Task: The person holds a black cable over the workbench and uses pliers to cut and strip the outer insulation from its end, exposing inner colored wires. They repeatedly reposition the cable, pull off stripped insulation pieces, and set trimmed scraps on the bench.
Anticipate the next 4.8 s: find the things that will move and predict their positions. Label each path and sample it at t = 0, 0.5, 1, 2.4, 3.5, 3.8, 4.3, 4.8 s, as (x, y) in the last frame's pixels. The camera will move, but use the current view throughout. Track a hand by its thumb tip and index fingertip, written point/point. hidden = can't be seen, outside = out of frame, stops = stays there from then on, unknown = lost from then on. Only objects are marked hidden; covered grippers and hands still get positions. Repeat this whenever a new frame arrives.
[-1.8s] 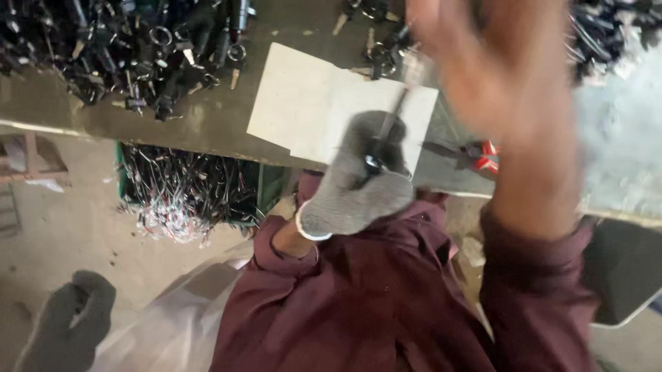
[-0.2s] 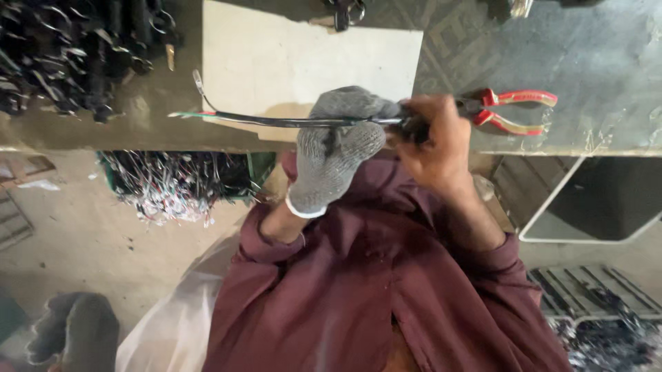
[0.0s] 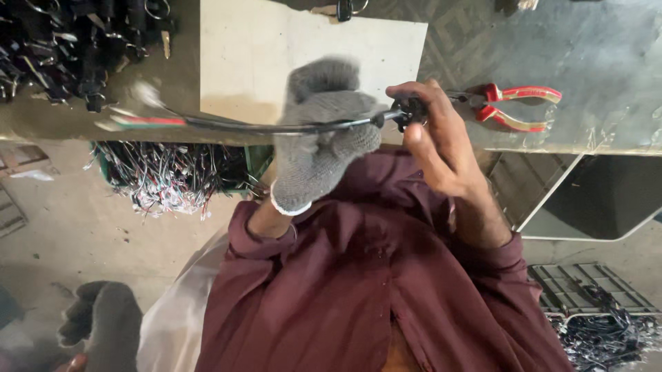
red and yellow long-nose pliers: (499, 106) (499, 106) (499, 106) (520, 112) (407, 136) (414, 141) (406, 145) (402, 131)
black ignition switch with sleeved cable: (279, 129) (267, 78) (307, 33) (462, 72) (419, 74) (440, 79) (445, 79) (436, 88)
left hand: (364, 138)/(363, 114) (403, 139)/(387, 105) (387, 160)/(398, 121) (384, 142)/(409, 130) (388, 166)/(372, 102) (383, 155)/(368, 104) (376, 158)/(369, 106) (353, 164)/(360, 109)
right hand: (406, 130)/(406, 91) (403, 134)/(403, 104) (393, 146)/(375, 134) (435, 125)/(440, 122) (393, 136)/(408, 111) (401, 130)/(423, 126) (388, 146)/(406, 127) (384, 121)/(404, 101)

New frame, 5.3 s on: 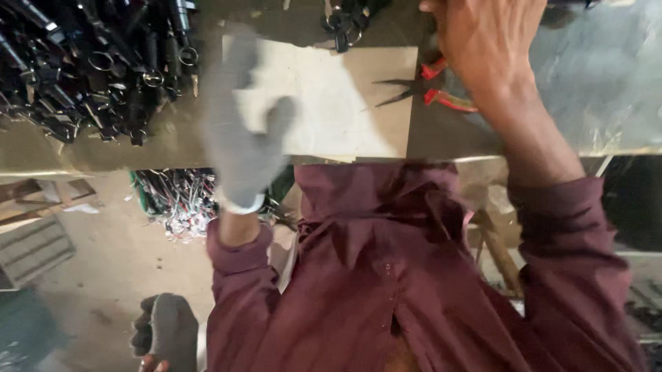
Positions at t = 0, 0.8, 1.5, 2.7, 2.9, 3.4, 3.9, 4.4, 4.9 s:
red and yellow long-nose pliers: (429, 87) (429, 87) (429, 87) (429, 87) (429, 87) (429, 87) (454, 46) (443, 113) (441, 98)
black ignition switch with sleeved cable: hidden (437, 106) (357, 155) (297, 95) (274, 117) (309, 154) (309, 80) (323, 81) (337, 79)
left hand: (275, 94)/(231, 50) (409, 156)/(413, 131) (276, 114)/(307, 98) (384, 128)/(377, 103) (385, 151)/(367, 126) (381, 154)/(364, 113) (322, 122)/(356, 90) (346, 130)/(375, 89) (370, 121)/(385, 86)
right hand: (441, 2)/outside (483, 72)/(449, 67) (368, 163)/(377, 160) (413, 139)/(398, 121) (416, 143)/(396, 121) (386, 143)/(401, 112) (432, 76)/(458, 37) (427, 97)/(463, 79) (419, 80)/(480, 78)

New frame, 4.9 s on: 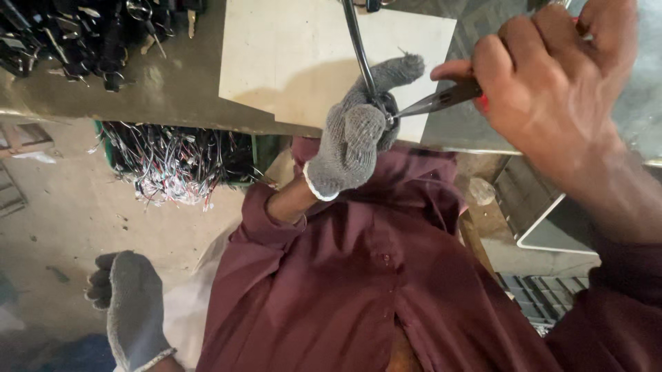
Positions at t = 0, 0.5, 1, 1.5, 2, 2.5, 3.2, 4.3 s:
red and yellow long-nose pliers: (471, 91) (458, 108) (449, 115) (549, 19) (581, 24) stops
black ignition switch with sleeved cable: (360, 52) (387, 58) (403, 71) (354, 57) (297, 117) (287, 110) (282, 87) (380, 37)
left hand: (392, 106)/(409, 68) (365, 104)/(421, 122) (373, 104)/(402, 102) (355, 91)/(370, 66) (386, 141)/(372, 116) (380, 141)/(343, 74) (412, 153)/(419, 117) (375, 103)/(385, 82)
right hand: (451, 68)/(521, 76) (435, 79)/(505, 96) (438, 84)/(502, 102) (445, 99)/(511, 23) (404, 129)/(413, 102) (389, 138)/(398, 100) (406, 143)/(389, 136) (481, 75)/(573, 17)

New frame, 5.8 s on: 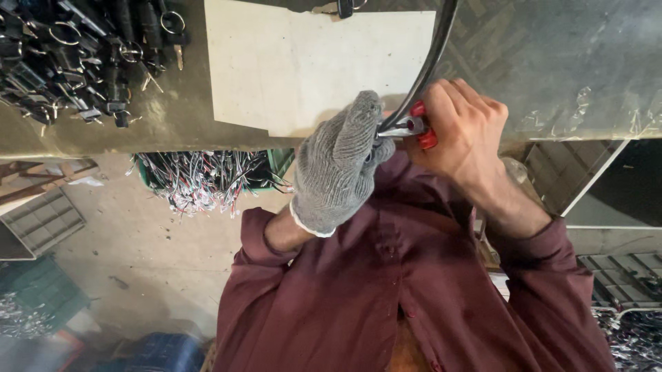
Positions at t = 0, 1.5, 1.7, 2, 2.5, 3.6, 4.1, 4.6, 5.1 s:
red and yellow long-nose pliers: (420, 125) (440, 58) stops
black ignition switch with sleeved cable: hidden hidden hidden (496, 67) (363, 132) (401, 36) (289, 77) (295, 73) (305, 55)
left hand: (390, 146)/(369, 96) (261, 61)/(179, 8) (422, 95)/(394, 19) (438, 128)/(444, 106) (354, 115)/(361, 88) (387, 118)/(407, 93) (403, 113)/(395, 89) (406, 120)/(386, 76) (405, 120)/(390, 87)

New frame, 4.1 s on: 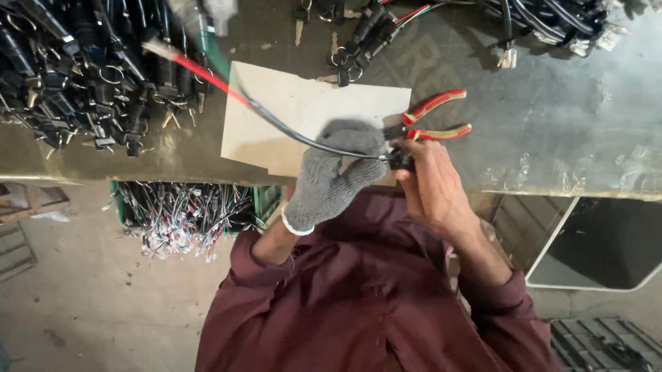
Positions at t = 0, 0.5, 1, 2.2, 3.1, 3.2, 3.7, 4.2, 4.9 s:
red and yellow long-nose pliers: (416, 125) (416, 125) (416, 125) (414, 130) (415, 169) (412, 169) (414, 185) (403, 185) (403, 162)
black ignition switch with sleeved cable: (290, 132) (296, 129) (306, 116) (334, 92) (437, 140) (425, 132) (442, 131) (436, 131) hidden
left hand: (385, 169)/(379, 149) (388, 175)/(373, 138) (388, 174)/(376, 146) (346, 142)/(360, 127) (374, 218)/(376, 166) (387, 215)/(378, 154) (385, 196)/(376, 152) (386, 199)/(376, 148) (354, 169)/(344, 141)
right hand: (400, 173)/(403, 140) (393, 171)/(399, 144) (399, 167)/(391, 157) (388, 167)/(421, 107) (382, 168)/(413, 157) (389, 168)/(406, 152) (397, 174)/(417, 168) (385, 180)/(402, 164) (382, 160)/(414, 148)

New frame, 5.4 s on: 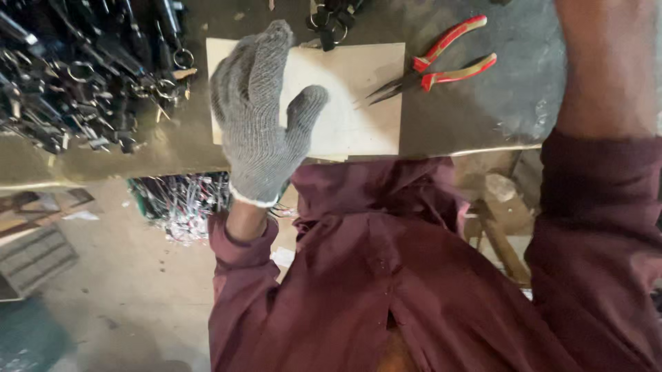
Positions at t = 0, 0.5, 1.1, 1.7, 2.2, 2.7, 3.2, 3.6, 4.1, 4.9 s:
black ignition switch with sleeved cable: hidden hidden (277, 181) (291, 141) (435, 192) (258, 137) (269, 100) (335, 76) (268, 105) (341, 60)
left hand: (313, 98)/(271, 49) (369, 104)/(344, 57) (381, 146)/(387, 127) (345, 171)/(350, 149) (436, 206)/(435, 192) (374, 131)/(355, 102) (389, 146)/(368, 119) (386, 148)/(382, 121) (392, 177)/(387, 145) (352, 109)/(362, 89)

